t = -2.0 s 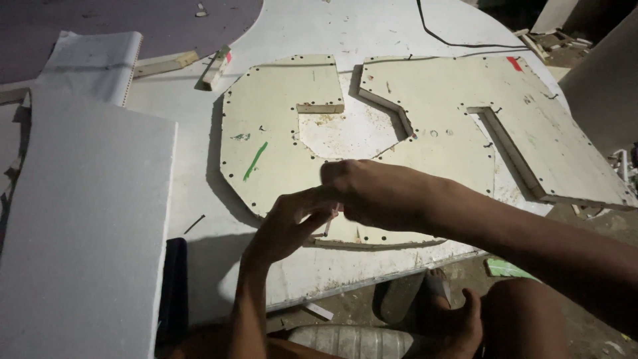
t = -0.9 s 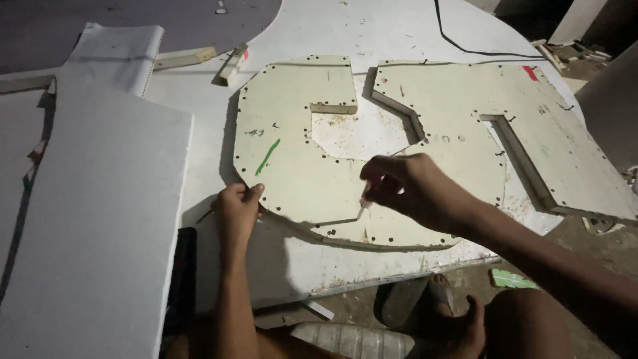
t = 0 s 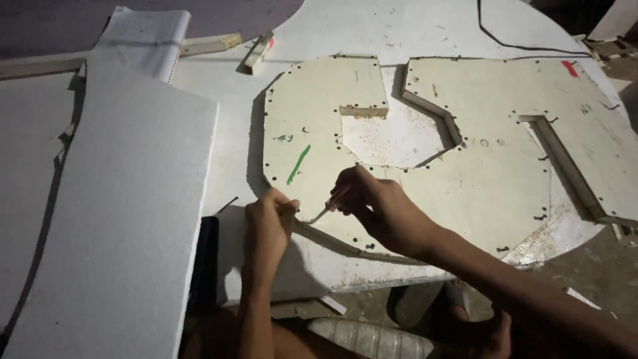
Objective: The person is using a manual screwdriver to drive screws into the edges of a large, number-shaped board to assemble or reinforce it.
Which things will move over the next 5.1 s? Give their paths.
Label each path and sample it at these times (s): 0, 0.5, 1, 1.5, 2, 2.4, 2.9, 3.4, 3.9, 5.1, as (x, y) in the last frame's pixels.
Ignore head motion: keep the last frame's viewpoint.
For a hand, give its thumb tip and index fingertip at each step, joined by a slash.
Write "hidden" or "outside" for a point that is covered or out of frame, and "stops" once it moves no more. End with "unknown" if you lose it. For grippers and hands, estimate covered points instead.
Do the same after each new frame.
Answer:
red-handled screwdriver: (335, 199) (331, 201) (320, 206) (314, 209) (320, 203) (315, 205) (313, 205) (311, 195) (298, 194) (309, 190)
left hand: (294, 201)/(287, 207) (316, 209)/(324, 214) (313, 216)/(322, 221) (312, 216)/(319, 219) (324, 217)/(336, 204) (326, 213)/(330, 205) (320, 209)/(323, 211) (318, 210)/(319, 201) (297, 203)/(303, 188) (296, 187)/(301, 187)
right hand: (343, 203)/(336, 187) (336, 201)/(337, 188) (325, 196)/(344, 198) (318, 196)/(327, 199) (323, 194)/(330, 198) (327, 200)/(336, 198) (313, 201)/(323, 199) (311, 147)/(309, 192) (283, 174)/(311, 199) (312, 159)/(307, 205)

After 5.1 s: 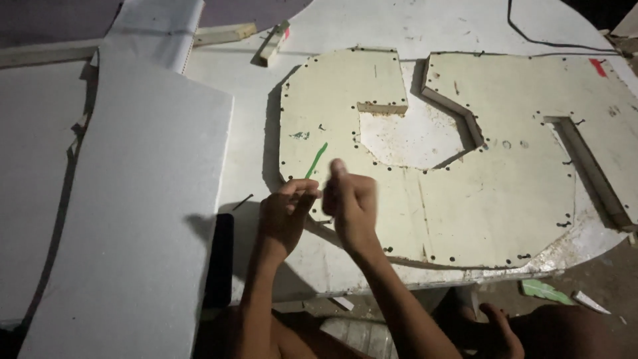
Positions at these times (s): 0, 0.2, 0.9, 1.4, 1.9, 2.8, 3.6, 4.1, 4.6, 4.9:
red-handled screwdriver: (333, 195) (319, 205) (330, 194) (334, 197) (338, 203) (338, 202) (337, 203) (339, 207) (335, 203) (340, 204)
left hand: (317, 190)/(319, 188) (316, 199)/(322, 197) (333, 215)/(341, 216) (340, 212)/(345, 214) (341, 209)/(348, 208) (349, 209)/(337, 205) (354, 207)/(331, 203) (350, 215)/(342, 199) (344, 215)/(348, 203) (355, 211)/(338, 188)
right hand: (337, 164)/(330, 211) (301, 179)/(332, 214) (312, 148)/(335, 198) (335, 198)/(338, 192) (348, 210)/(344, 200) (342, 202)/(356, 199) (348, 205)/(342, 199) (335, 228)/(330, 211) (353, 209)/(344, 208) (335, 223)/(341, 209)

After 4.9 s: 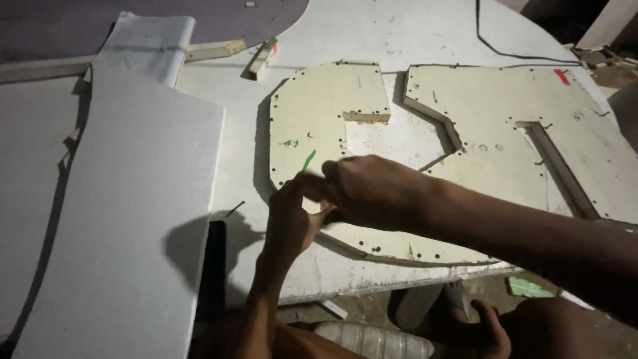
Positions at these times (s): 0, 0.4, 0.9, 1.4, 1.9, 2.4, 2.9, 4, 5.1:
left hand: (345, 209)/(328, 188) (332, 215)/(337, 206) (341, 206)/(327, 195) (342, 210)/(325, 200) (333, 210)/(330, 204) (333, 206)/(334, 202) (333, 206)/(333, 204) (342, 215)/(343, 205) (334, 216)/(337, 198)
right hand: (325, 219)/(331, 206) (337, 212)/(327, 208) (327, 204)/(331, 199) (334, 204)/(333, 199) (326, 210)/(321, 200) (331, 204)/(325, 198) (330, 207)/(324, 199) (326, 208)/(342, 201) (338, 212)/(319, 207)

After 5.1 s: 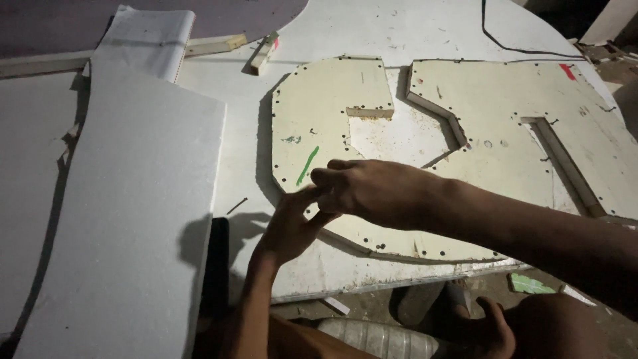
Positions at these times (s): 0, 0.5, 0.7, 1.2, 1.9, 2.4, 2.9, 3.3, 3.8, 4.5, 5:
cream number 5 board: (471, 160) (471, 160) (479, 162) (472, 169) (473, 151) (502, 150) (499, 148) (500, 147) (497, 143) stops
red-handled screwdriver: (330, 200) (354, 197) (448, 203) (502, 280) (533, 244) (471, 238) (472, 255) (471, 249) (448, 225) (449, 218) (442, 222)
left hand: (340, 213)/(343, 195) (340, 209)/(323, 182) (296, 179)/(273, 167) (293, 183)/(277, 183) (322, 231)/(295, 237) (347, 241)/(325, 248) (362, 242)/(332, 247) (358, 242)/(329, 240) (350, 222)/(328, 212) (437, 229)/(428, 220) (447, 235)/(441, 208)
right hand: (344, 209)/(326, 205) (354, 199)/(353, 189) (504, 188)/(486, 184) (517, 235)/(515, 257) (538, 203)/(538, 204) (482, 215)/(480, 222) (495, 239)/(489, 242) (488, 242)/(486, 241) (447, 221)/(460, 208) (442, 224)/(445, 204) (449, 218)/(454, 216)

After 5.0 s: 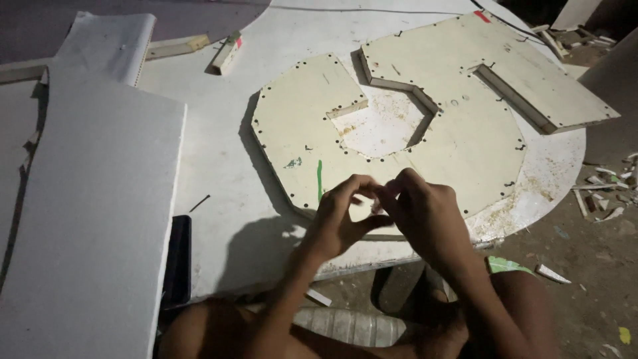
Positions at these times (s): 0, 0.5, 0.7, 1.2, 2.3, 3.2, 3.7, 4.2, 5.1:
red-handled screwdriver: (380, 201) (380, 195) (380, 194) (371, 193) (334, 193) (332, 186) (328, 189) (323, 193) (303, 188)
left hand: (388, 214)/(381, 189) (392, 211)/(365, 207) (390, 215)/(386, 198) (329, 191)/(327, 173) (315, 207)/(309, 206) (335, 203)/(333, 191) (280, 201)/(280, 197) (286, 201)/(283, 198) (315, 211)/(321, 208)
right hand: (386, 198)/(390, 195) (382, 211)/(378, 196) (386, 209)/(380, 200) (369, 205)/(370, 187) (332, 201)/(333, 189) (339, 157)/(331, 182) (329, 160)/(346, 185) (331, 155)/(335, 180) (283, 180)/(290, 183)

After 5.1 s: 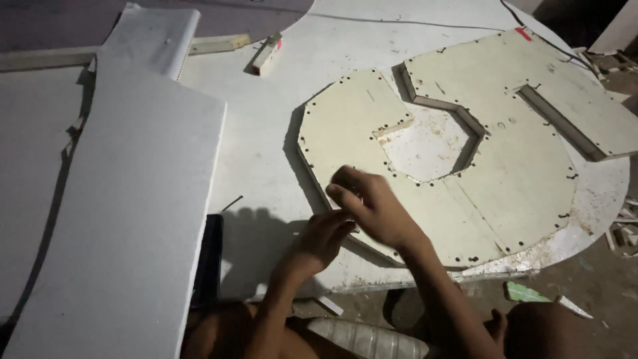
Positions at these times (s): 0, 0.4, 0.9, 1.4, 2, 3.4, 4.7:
red-handled screwdriver: (350, 203) (370, 215) (371, 214) (378, 219) (376, 219) (377, 202) (381, 212)
left hand: (353, 224)/(358, 222) (367, 226)/(373, 229) (378, 221)/(363, 235) (378, 228)/(365, 240) (375, 226)/(371, 237) (386, 217)/(375, 206) (375, 221)/(379, 211)
right hand: (331, 193)/(335, 196) (378, 220)/(372, 215) (377, 215)/(384, 211) (389, 222)/(396, 222) (384, 224)/(391, 225) (377, 206)/(394, 203) (381, 212)/(386, 205)

